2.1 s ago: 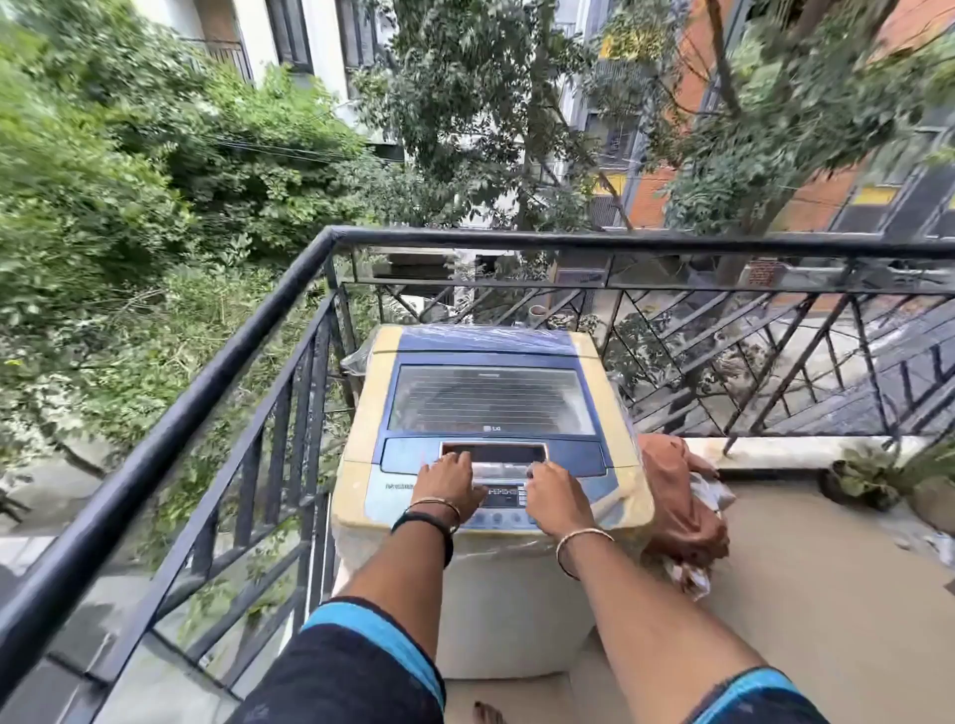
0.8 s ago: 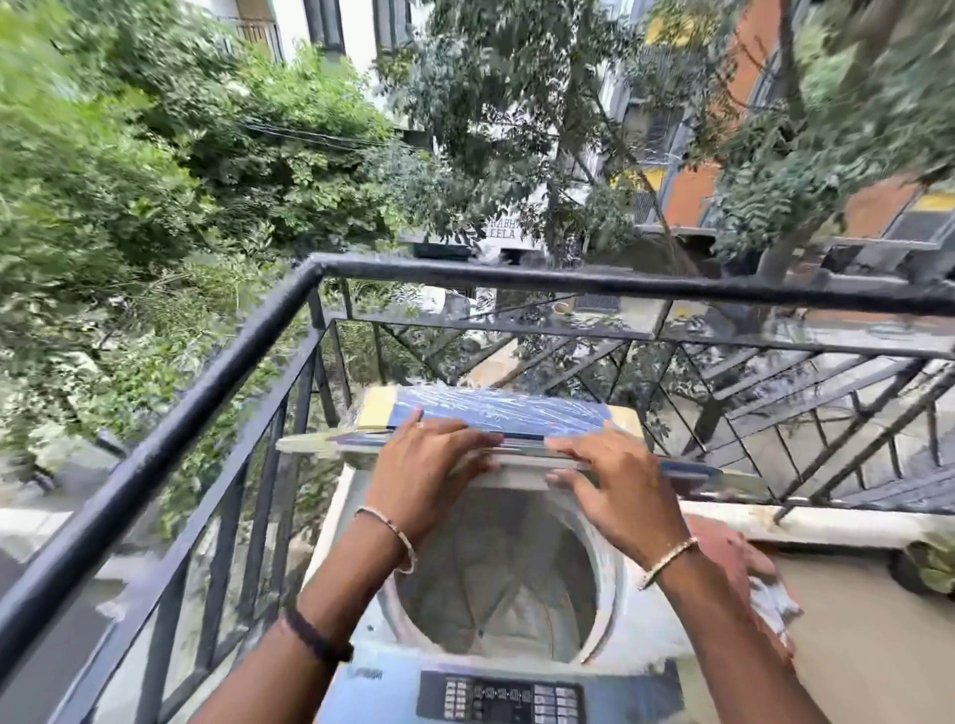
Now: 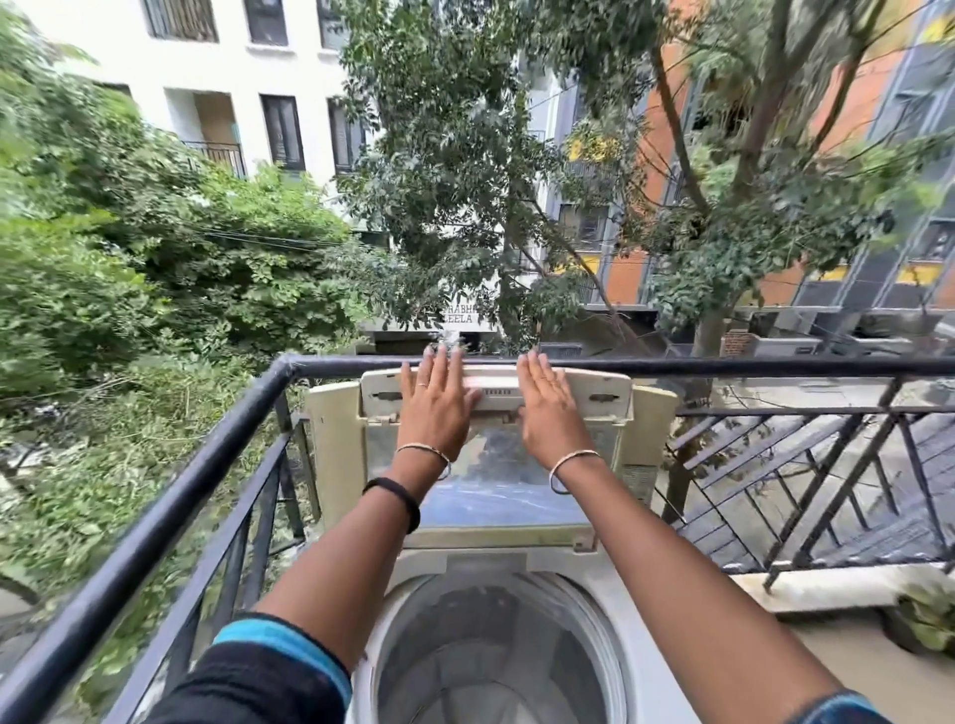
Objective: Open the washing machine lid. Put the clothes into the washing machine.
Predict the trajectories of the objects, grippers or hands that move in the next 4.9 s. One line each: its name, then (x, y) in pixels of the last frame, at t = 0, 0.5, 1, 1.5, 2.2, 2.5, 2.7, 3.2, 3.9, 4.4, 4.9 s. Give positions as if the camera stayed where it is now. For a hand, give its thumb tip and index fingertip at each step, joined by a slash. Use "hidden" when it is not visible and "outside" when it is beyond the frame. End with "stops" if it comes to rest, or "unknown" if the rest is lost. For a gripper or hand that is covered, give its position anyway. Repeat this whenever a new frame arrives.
washing machine lid: (492, 455) (493, 452) (491, 458) (456, 461) stops
rust-orange and white cloth: (748, 674) (748, 674) (748, 674) (748, 674) (748, 674) (748, 674) (748, 674) (717, 637) (760, 597) (921, 611) outside
left hand: (476, 385)/(456, 349) (466, 418)/(453, 356) (440, 448)/(439, 392) (588, 629)/(591, 587) outside/(823, 688) (803, 709)/(787, 675) (768, 679)/(753, 654) (704, 643)/(690, 636) (740, 640)/(721, 591) (872, 555)/(845, 531) outside
right hand: (535, 404)/(527, 350) (535, 407)/(526, 348) (558, 464)/(554, 409) (714, 630)/(696, 578) outside outside outside (752, 661)/(758, 659) (785, 578)/(787, 601) (947, 615)/(936, 590) (938, 689)/(893, 618)

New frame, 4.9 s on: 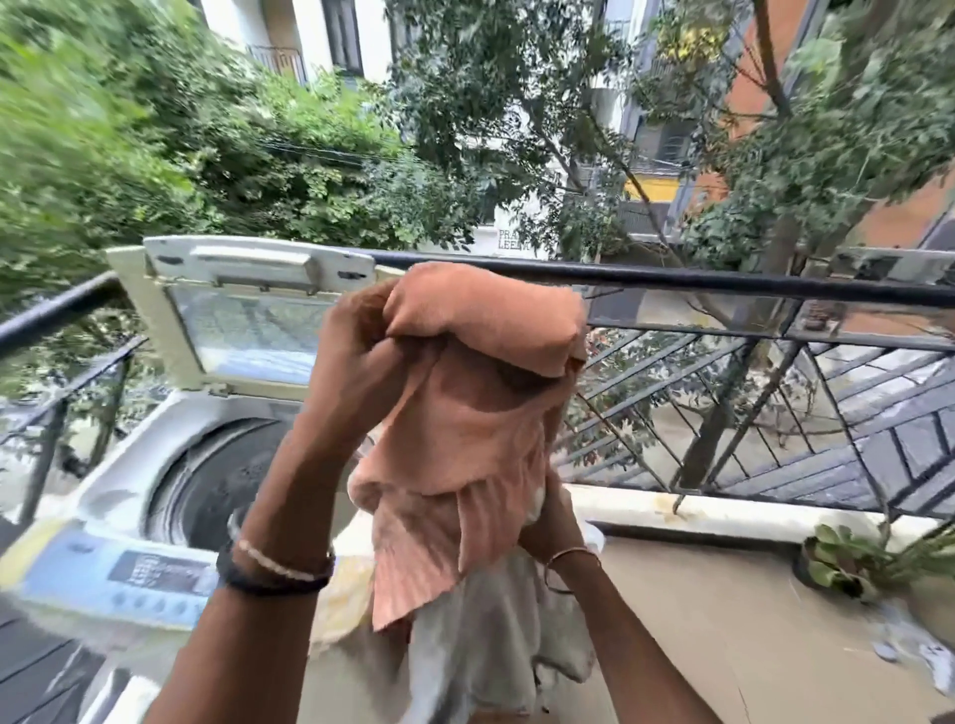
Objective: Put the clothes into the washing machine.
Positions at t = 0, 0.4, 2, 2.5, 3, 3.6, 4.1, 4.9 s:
rust-orange and white cloth: (470, 440) (327, 374) (369, 498) (379, 502) (386, 492) (250, 402) (194, 380) (270, 465)
left hand: (430, 342)/(457, 312) (170, 272)/(179, 280) (340, 453)/(344, 437) (404, 515)/(407, 468) (366, 470)/(371, 473) (163, 385)/(180, 350) (26, 287)/(11, 259) (206, 459)/(233, 417)
right hand: (498, 512)/(542, 474) (453, 389)/(453, 392) (457, 493)/(475, 474) unknown

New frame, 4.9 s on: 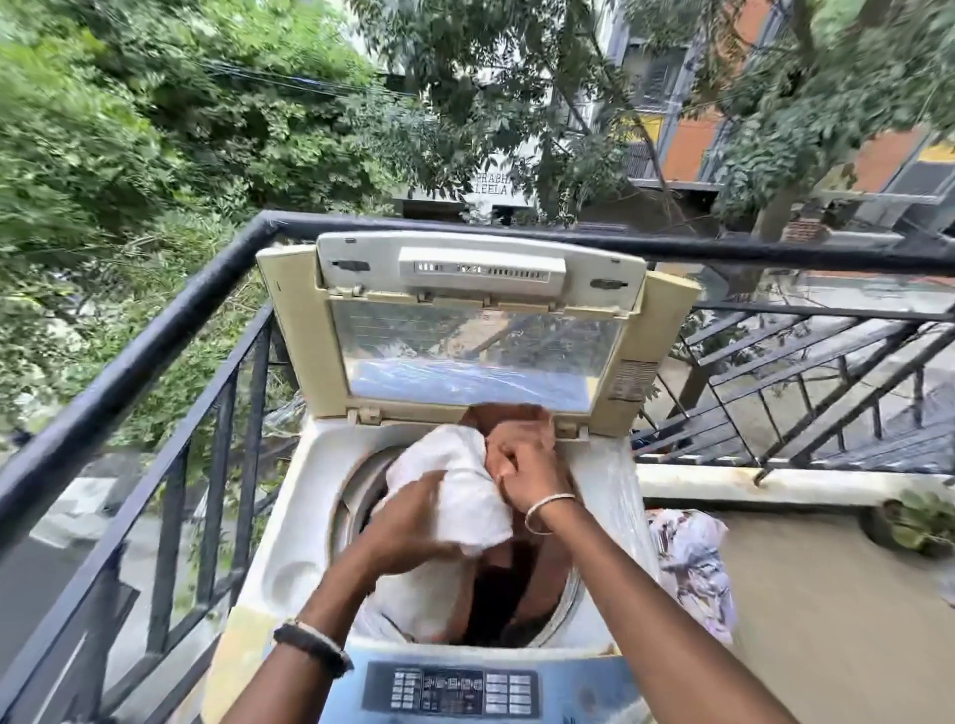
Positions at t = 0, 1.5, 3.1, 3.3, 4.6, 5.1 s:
rust-orange and white cloth: (470, 515) (458, 570) stops
white sheet with brown print: (691, 567) (679, 575) (690, 571) (708, 570) (718, 423) (522, 428)
left hand: (471, 548)/(445, 470) (693, 543)/(691, 540) (711, 556)/(711, 541) (740, 528)/(743, 499) (670, 290)/(711, 271) (411, 351)/(432, 344)
right hand: (503, 468)/(496, 465) (744, 606)/(737, 607) (768, 552)/(766, 553) (802, 538)/(786, 516) (950, 357)/(928, 342) (621, 347)/(609, 352)

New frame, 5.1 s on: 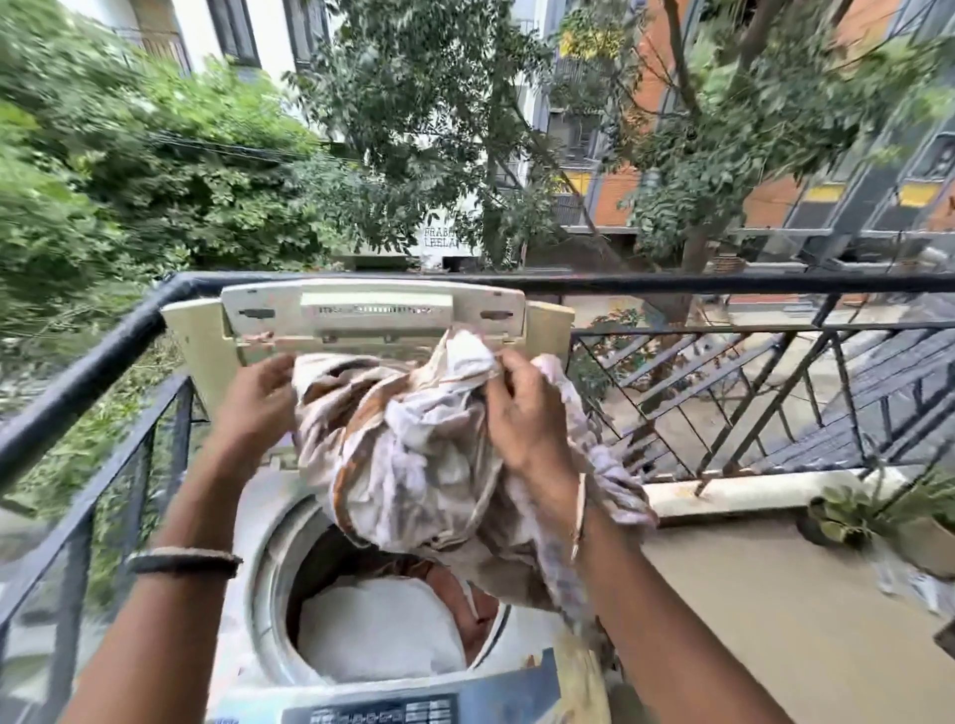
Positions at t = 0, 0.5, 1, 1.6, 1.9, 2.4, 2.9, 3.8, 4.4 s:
white sheet with brown print: (440, 455) (502, 560) (494, 607) (511, 541) (441, 525) (413, 522) (416, 574) (411, 542) (395, 546)
left hand: (309, 386)/(328, 377) (358, 528)/(356, 546) (484, 525)/(483, 522) (546, 555)/(509, 460) (418, 455)/(418, 436) (283, 437)/(291, 419) (406, 546)/(386, 448) (339, 491)/(328, 472) (317, 474)/(310, 439)
right hand: (486, 363)/(482, 370) (387, 565)/(376, 560) (611, 610)/(612, 562) (606, 445)/(587, 436) (471, 440)/(470, 404) (569, 577)/(579, 563) (453, 447)/(455, 443) (571, 516)/(568, 510) (332, 453)/(345, 440)

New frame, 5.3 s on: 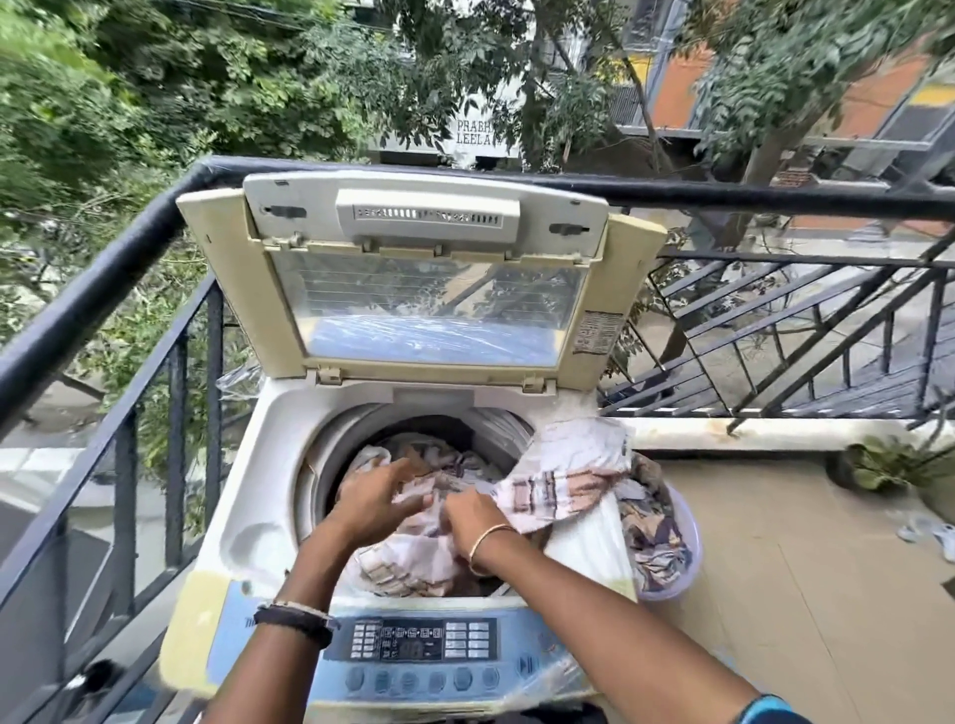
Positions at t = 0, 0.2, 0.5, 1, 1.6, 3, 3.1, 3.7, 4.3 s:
white sheet with brown print: (448, 515) (443, 516) (442, 528) (412, 533) stops
purple and peach patterned sheet: (654, 530) (654, 530) (654, 530) (654, 530) (654, 530) (651, 508) (663, 501) (774, 437) (806, 389)
left hand: (433, 497)/(419, 473) (406, 487)/(417, 468) (437, 495)/(443, 475) (609, 479)/(618, 476) (703, 482)/(709, 480) (641, 545)/(627, 527) (653, 539)/(634, 515) (717, 458)/(705, 446) (860, 325)/(847, 313)
right hand: (461, 525)/(449, 521) (404, 533)/(400, 526) (503, 478)/(491, 471) (672, 493)/(660, 486) (764, 510)/(755, 508) (692, 517)/(685, 515) (698, 505)/(692, 506) (845, 413)/(841, 411) (769, 515)/(766, 436)

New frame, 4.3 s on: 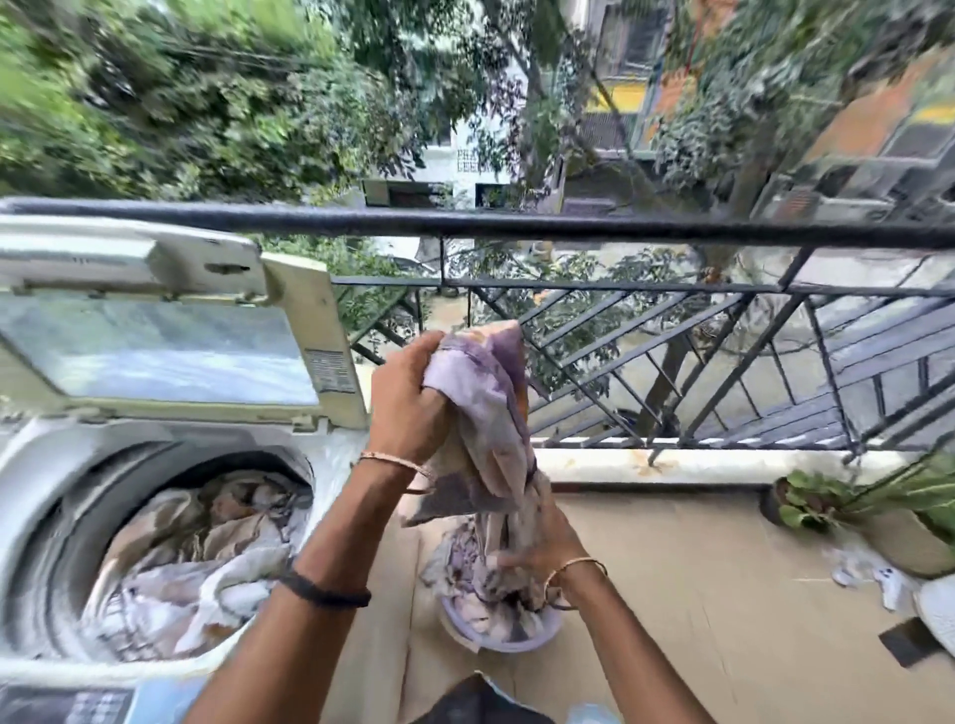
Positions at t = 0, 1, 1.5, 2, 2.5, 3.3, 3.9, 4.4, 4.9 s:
purple and peach patterned sheet: (485, 433) (149, 329) (224, 523) (325, 529) (326, 510) (206, 450) (230, 530) (275, 530) (255, 518)
left hand: (451, 368)/(469, 353) outside (59, 558)/(105, 492) (257, 554)/(294, 484) (310, 527)/(306, 510) (105, 503)/(109, 403) (138, 568)/(161, 509) (265, 578)/(299, 485) (224, 497)/(218, 502)
right hand: (486, 570)/(532, 478) (112, 238)/(122, 219) (154, 509)/(170, 483) (423, 590)/(448, 545) (412, 535)/(427, 482) (245, 387)/(254, 360) (212, 526)/(216, 498) (365, 612)/(447, 514) (350, 493)/(361, 503)

